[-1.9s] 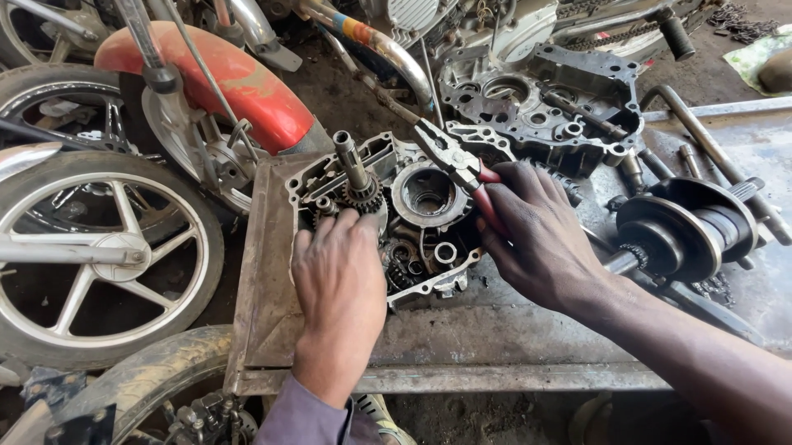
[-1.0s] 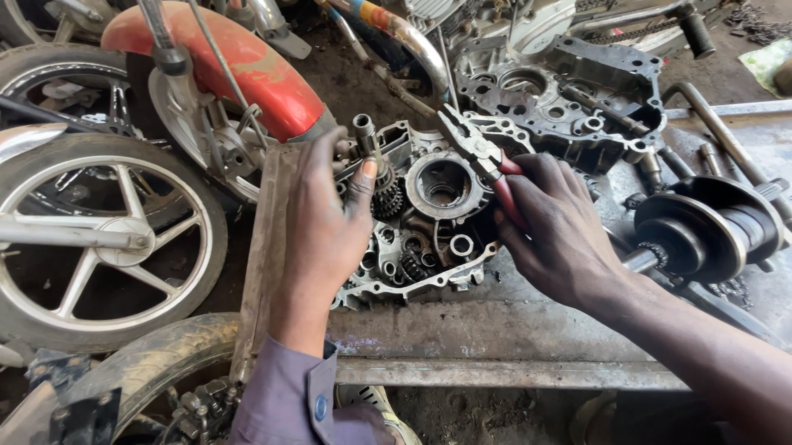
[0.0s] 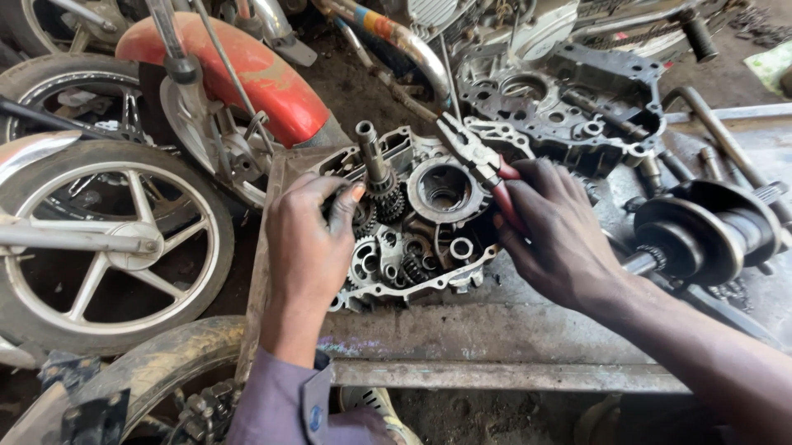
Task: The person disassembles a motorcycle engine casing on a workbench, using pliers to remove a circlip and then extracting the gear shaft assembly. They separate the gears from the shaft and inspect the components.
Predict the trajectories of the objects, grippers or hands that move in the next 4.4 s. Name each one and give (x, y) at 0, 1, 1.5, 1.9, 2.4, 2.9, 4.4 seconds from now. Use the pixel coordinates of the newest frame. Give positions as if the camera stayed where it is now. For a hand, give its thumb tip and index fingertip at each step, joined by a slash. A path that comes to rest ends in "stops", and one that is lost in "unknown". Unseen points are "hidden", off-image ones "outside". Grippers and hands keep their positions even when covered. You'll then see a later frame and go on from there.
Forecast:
red-handled pliers: (495, 177) (490, 175) (487, 176) (491, 172) (497, 174) (492, 175) (527, 150)
long splined shaft with small gears: (380, 178) (383, 175) (379, 175) (390, 164) (382, 187) (395, 206) (351, 198)
left hand: (354, 196)/(350, 181) (391, 134)/(396, 148) (383, 130)/(393, 134) (395, 103)/(407, 125) (354, 107)/(378, 135) (364, 138)/(391, 156) (233, 165)/(276, 161)
right hand: (497, 210)/(502, 203) (495, 211)/(499, 207) (494, 211)/(497, 208) (491, 221)/(498, 208) (495, 210)/(498, 206) (493, 212)/(495, 204) (519, 181)/(545, 194)

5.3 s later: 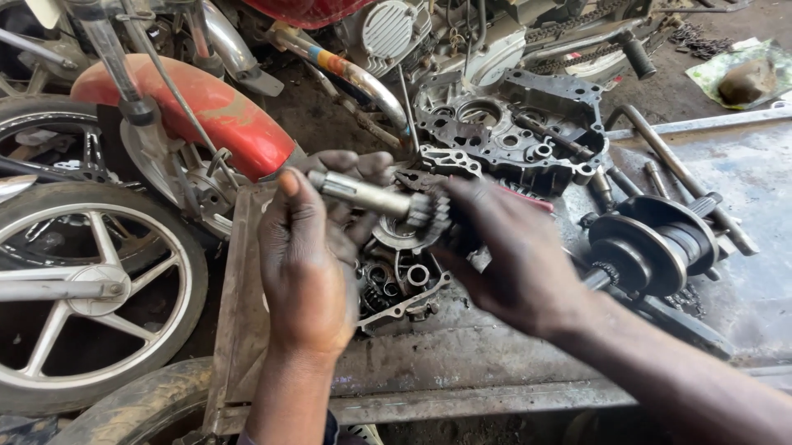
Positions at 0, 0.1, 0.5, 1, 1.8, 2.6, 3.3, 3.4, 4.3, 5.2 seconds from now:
long splined shaft with small gears: (386, 201) (443, 143) (534, 137) (540, 131) (530, 136) stops
left hand: (291, 178)/(348, 167) (324, 177)/(341, 160) (374, 229)/(373, 221) (332, 242)/(351, 214) (359, 252)/(356, 242) (353, 249)/(369, 239) (376, 254)/(369, 239) (374, 251)/(368, 231) (356, 244)/(357, 232) (343, 227)/(352, 216)
right hand: (435, 243)/(434, 192) (469, 201)/(489, 137) (542, 167)/(558, 115) (544, 153)/(569, 113) (535, 146)/(554, 117) (446, 247)/(425, 233) (442, 249)/(423, 234) stops

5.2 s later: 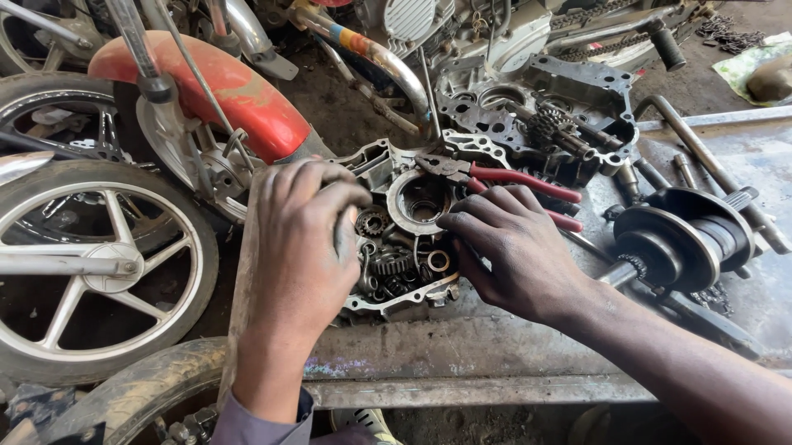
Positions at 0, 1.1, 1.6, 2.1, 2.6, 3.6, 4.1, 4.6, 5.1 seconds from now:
left hand: (353, 214)/(364, 203) (419, 223)/(391, 199) (383, 246)/(387, 202) (389, 241)/(394, 214) (376, 209)/(382, 194) (374, 215)/(378, 183) (358, 223)/(373, 213) (331, 202)/(324, 198) (321, 194)/(319, 198)
right hand: (452, 241)/(435, 226) (451, 245)/(432, 228) (446, 243)/(432, 228) (446, 243)/(432, 228) (446, 244)/(430, 229) (410, 272)/(408, 256) (409, 258)/(402, 247) (403, 264)/(399, 247) (402, 271)/(407, 258)

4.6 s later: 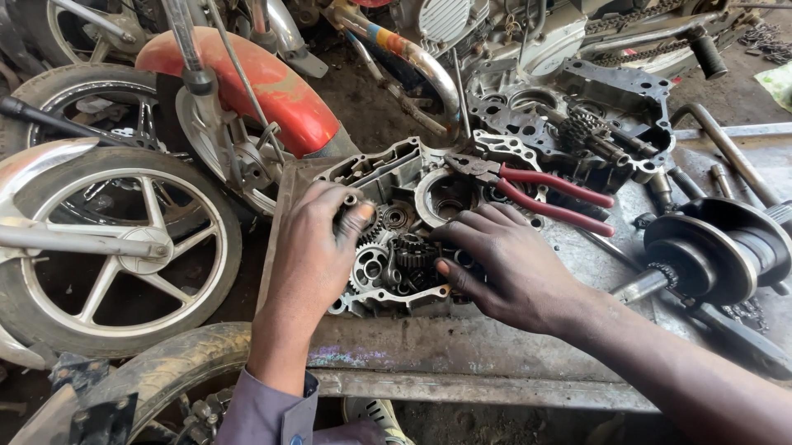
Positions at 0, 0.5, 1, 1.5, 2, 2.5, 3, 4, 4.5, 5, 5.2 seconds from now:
large flat gear with holes: (371, 267) (371, 267) (371, 267) (371, 267) (371, 267) (371, 267) (371, 267) (368, 242) (377, 256) (369, 262) (367, 267)
left hand: (371, 199)/(363, 195) (361, 191)/(357, 195) (372, 192)/(358, 195) (367, 192)/(363, 198) (367, 187)/(366, 192) (359, 186)/(368, 194) (358, 185)/(366, 197) (367, 258)/(358, 225) (379, 276)/(373, 258) (353, 232)/(349, 213) (381, 241)/(358, 221)
right hand: (438, 263)/(433, 246) (436, 269)/(440, 257) (412, 263)/(409, 245) (410, 225)/(400, 212) (405, 226)/(388, 192) (396, 229)/(386, 194) (404, 234)/(388, 195) (399, 227)/(391, 188) (395, 236)/(385, 196) (395, 248)/(387, 202) (394, 240)/(388, 201)

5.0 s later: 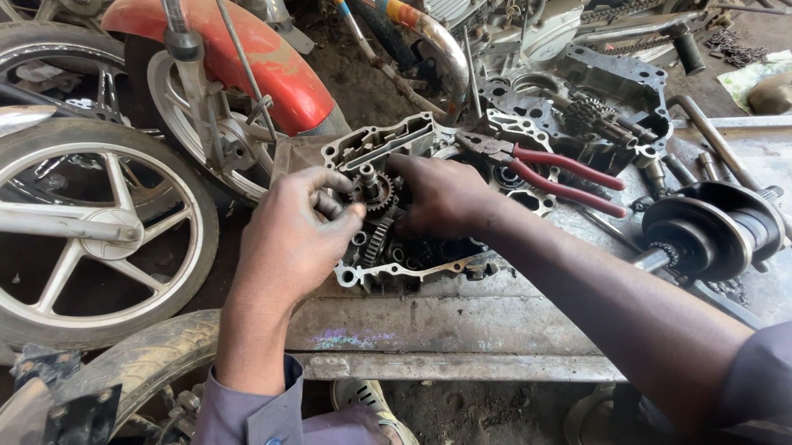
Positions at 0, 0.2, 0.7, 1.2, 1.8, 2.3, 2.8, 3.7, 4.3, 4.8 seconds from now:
large flat gear with holes: (376, 242) (374, 248) (377, 225) (366, 215) (361, 207) (355, 201) (354, 202) (346, 199) (348, 203) (363, 230)
small thick dark gear: hidden hidden (429, 231) (429, 231) (433, 211) (399, 247) stops
left hand: (360, 211)/(354, 192) (391, 220)/(364, 200) (386, 242)/(375, 207) (372, 224)/(366, 200) (373, 212)/(367, 204) (370, 207)/(362, 201) (365, 208)/(362, 201) (354, 207)/(351, 198) (358, 206)/(350, 201) (347, 200)/(346, 205)
right hand: (397, 230)/(386, 184) (395, 222)/(387, 183) (404, 220)/(393, 191) (399, 222)/(386, 190) (419, 227)/(414, 208) (417, 212)/(404, 189) (416, 228)/(397, 181) (423, 225)/(405, 185) (414, 193)/(382, 143) (368, 212)/(361, 166)

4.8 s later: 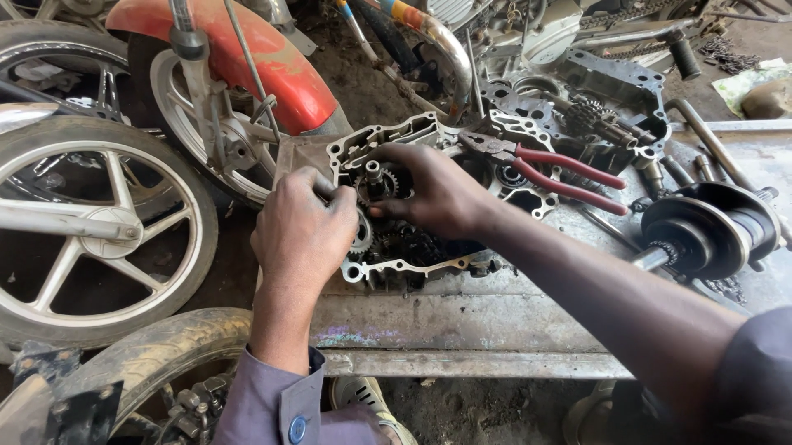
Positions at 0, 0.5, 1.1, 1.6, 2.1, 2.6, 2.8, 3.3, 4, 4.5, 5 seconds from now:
shaft with stacked large gears: (377, 187) (376, 198) (376, 187) (376, 187) (376, 187) (376, 187) (376, 187) (376, 187) (388, 212) (439, 168) (457, 179)
crankcase half with round bearing bore: (434, 199) (434, 199) (434, 199) (413, 203) (426, 201) (431, 200) (429, 202) (431, 204) (437, 210) (434, 209) (423, 210)
large flat gear with holes: (358, 230) (360, 234) (373, 208) (411, 221) (425, 233) (438, 233) (440, 234) (455, 239) stops
left hand: (342, 201)/(341, 205) (334, 199)/(340, 209) (366, 196)/(359, 189) (293, 168)/(276, 142) (352, 173)/(327, 167) (356, 166)/(360, 165) (353, 162)/(356, 161) (358, 162)/(375, 161) (361, 170)/(376, 174) (365, 169)/(361, 178) (357, 183)/(351, 181)
right hand: (363, 212)/(356, 167) (364, 188)/(361, 183) (419, 190)/(402, 159) (405, 275)/(403, 231) (430, 296)/(434, 258) (437, 293)/(431, 232) (438, 296)/(426, 239) (444, 260)/(433, 200) (371, 204)/(366, 196) (444, 121)/(442, 131) (472, 137)/(465, 136)

